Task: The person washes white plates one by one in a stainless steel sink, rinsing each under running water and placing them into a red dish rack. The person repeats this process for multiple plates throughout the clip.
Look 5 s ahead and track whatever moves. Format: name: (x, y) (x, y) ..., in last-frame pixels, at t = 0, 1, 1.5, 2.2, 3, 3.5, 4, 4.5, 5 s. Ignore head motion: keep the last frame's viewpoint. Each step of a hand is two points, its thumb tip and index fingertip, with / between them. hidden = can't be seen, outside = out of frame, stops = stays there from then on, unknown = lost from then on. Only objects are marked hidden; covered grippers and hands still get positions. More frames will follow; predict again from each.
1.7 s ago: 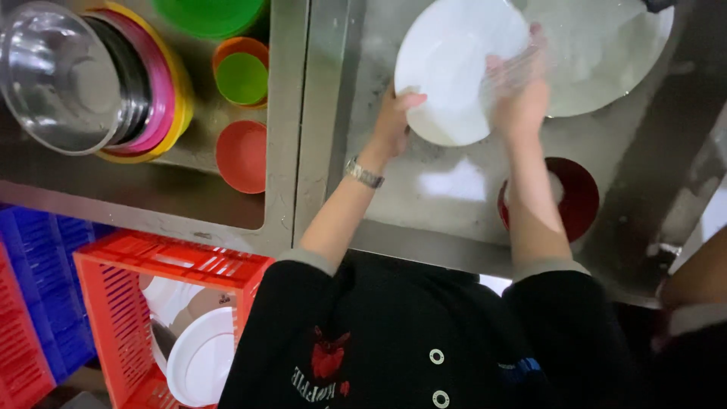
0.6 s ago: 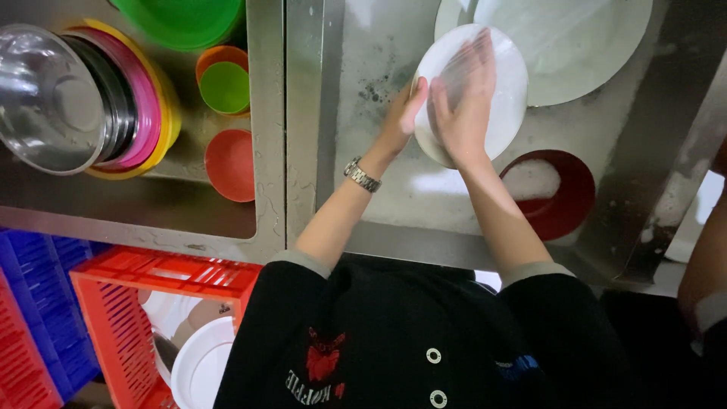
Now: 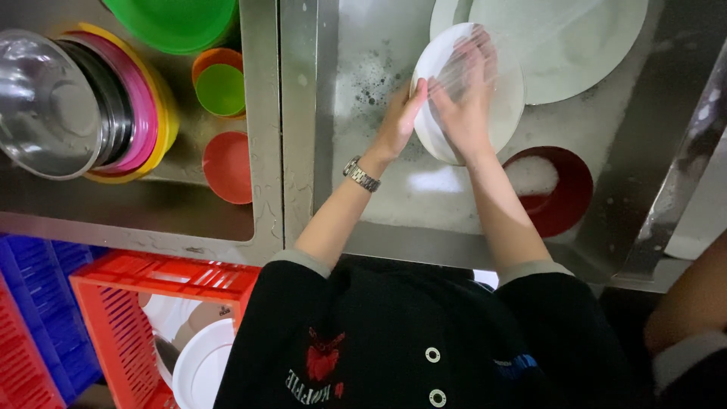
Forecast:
small white plate with red logo: (468, 93) (457, 117) (187, 292) (181, 318) hidden hidden hidden hidden hidden
large white plate: (562, 34) (562, 34) (562, 34) (562, 34) (562, 34) (492, 27) (507, 33) (475, 75) (411, 128)
large white plate: (448, 14) (448, 14) (448, 14) (448, 14) (448, 14) (478, 80) (497, 104) (446, 143) hidden
left hand: (426, 82)/(445, 75) (398, 141)/(395, 92) (161, 330)/(144, 311) (163, 356)/(150, 339) (457, 169)/(447, 150) (472, 86)/(471, 101) (468, 109)/(479, 96) (430, 134)/(427, 126) (405, 161)/(359, 161)
right hand: (426, 77)/(455, 43) (508, 127)/(490, 91) (227, 295)/(215, 257) (192, 329)/(199, 317) (597, 64)/(579, 75) outside (562, 27)/(575, 19) (508, 100)/(536, 71) (437, 159)/(481, 137)

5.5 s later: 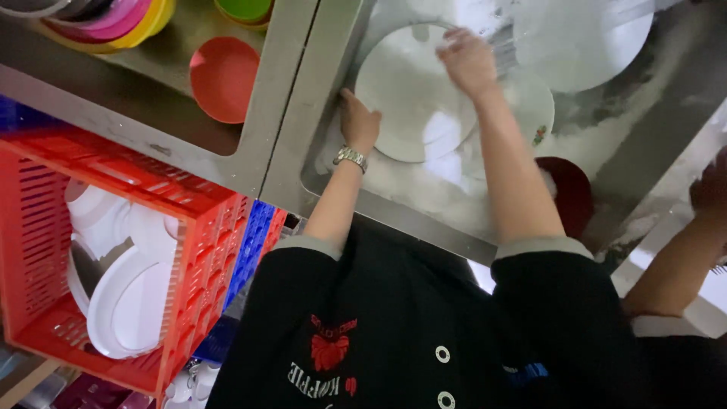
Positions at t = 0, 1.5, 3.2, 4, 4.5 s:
large white plate: (416, 93) (468, 51) (451, 86) (442, 92) (499, 109)
right hand: (436, 57)/(444, 42) (561, 9)/(540, 57) unknown

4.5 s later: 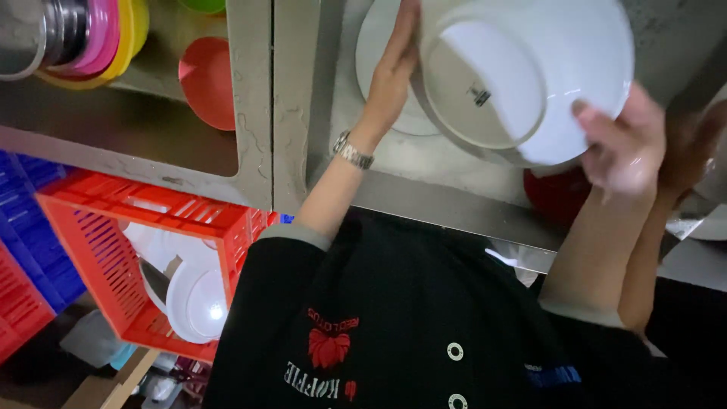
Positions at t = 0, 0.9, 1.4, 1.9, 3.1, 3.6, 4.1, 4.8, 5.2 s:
large white plate: (523, 68) (435, 74) (155, 274) (153, 247) stops
large white plate: (384, 57) (384, 57) (384, 57) (384, 57) (453, 42) (506, 47) (468, 9) (563, 66) (553, 33)
left hand: (416, 44)/outside (331, 197)/(357, 173) (140, 320)/(101, 329) (123, 294)/(126, 286) (392, 21)/(399, 8) outside outside outside (485, 24)/(465, 26)
right hand: (575, 109)/(579, 95) outside (149, 259)/(148, 223) (164, 233)/(170, 215) (431, 110)/(438, 98) outside/(622, 27) outside (642, 68)/(609, 91) (494, 116)/(509, 66)

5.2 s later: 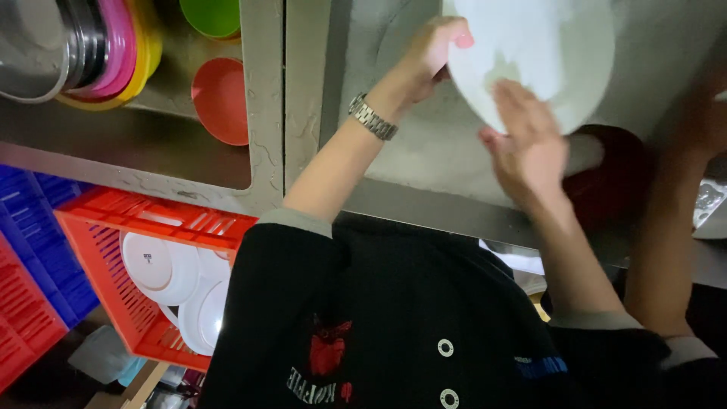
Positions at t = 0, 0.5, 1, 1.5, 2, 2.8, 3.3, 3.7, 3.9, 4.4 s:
large white plate: (532, 55) (478, 59) (519, 28) (474, 54) (506, 68) (174, 277) (182, 310) (180, 298) (163, 313) (171, 320)
large white plate: (403, 51) (403, 51) (403, 51) (403, 51) (403, 51) (403, 51) hidden hidden hidden (416, 88)
left hand: (470, 48)/(451, 49) (451, 61)/(443, 55) (450, 36)/(455, 24) (424, 94)/(428, 40) (444, 103)/(422, 39) (165, 322)/(149, 316) (170, 338)/(173, 331) (162, 310)/(162, 308) (130, 303)/(126, 296) (329, 144)/(336, 116)

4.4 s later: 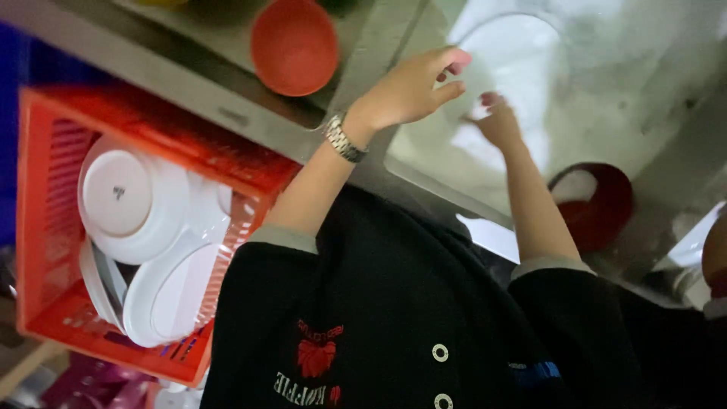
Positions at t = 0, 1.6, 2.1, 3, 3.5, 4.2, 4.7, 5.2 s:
large white plate: (509, 77) (559, 44) (629, 72) (611, 62) (612, 79) (600, 30) (641, 54) outside
left hand: (461, 85)/(463, 66) (639, 6)/(643, 7) (566, 31)/(571, 12) (546, 29)/(546, 8) (584, 68)/(573, 68) (577, 51)/(578, 25) (584, 66)/(581, 55) (589, 41)/outside
right hand: (464, 118)/(482, 95) (664, 3)/(636, 23) outside/(698, 74) (702, 123)/(703, 121) (585, 115)/(601, 103) (616, 42)/(604, 21) (682, 106)/(693, 93) (692, 7)/outside

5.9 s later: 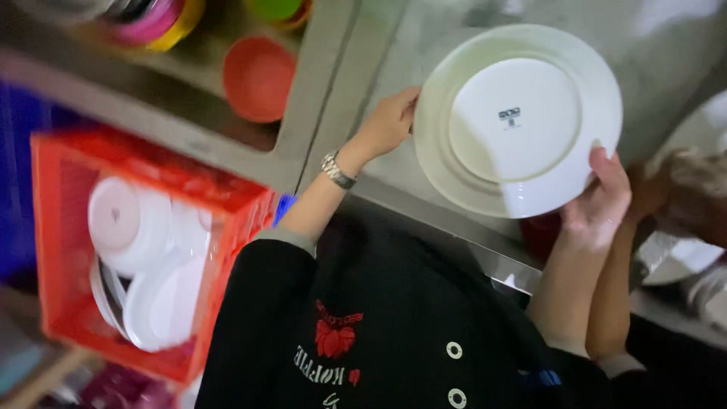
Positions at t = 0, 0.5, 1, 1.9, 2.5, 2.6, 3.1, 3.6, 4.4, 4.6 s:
large white plate: (518, 120) (204, 214) (137, 225) (126, 222) stops
large white plate: hidden (432, 101) (432, 101) (432, 101) (466, 94) (481, 91) (524, 68) (509, 39) (495, 52) (512, 35)
left hand: (423, 108)/(431, 92) (133, 252)/(136, 244) (81, 250)/(94, 248) (375, 96)/(379, 84) (430, 66)/(434, 57) (437, 48)/(439, 45) outside (550, 35)/outside (513, 51)/(543, 12) (505, 82)/(521, 54)
right hand: (592, 153)/(585, 117) (257, 191)/(253, 177) (172, 216)/(189, 211) (413, 143)/(432, 119) (434, 147)/(433, 139) (442, 144)/(441, 137) (557, 50)/(549, 89) (573, 21)/(538, 31) (548, 20)/(525, 54) (580, 55)/(565, 48)

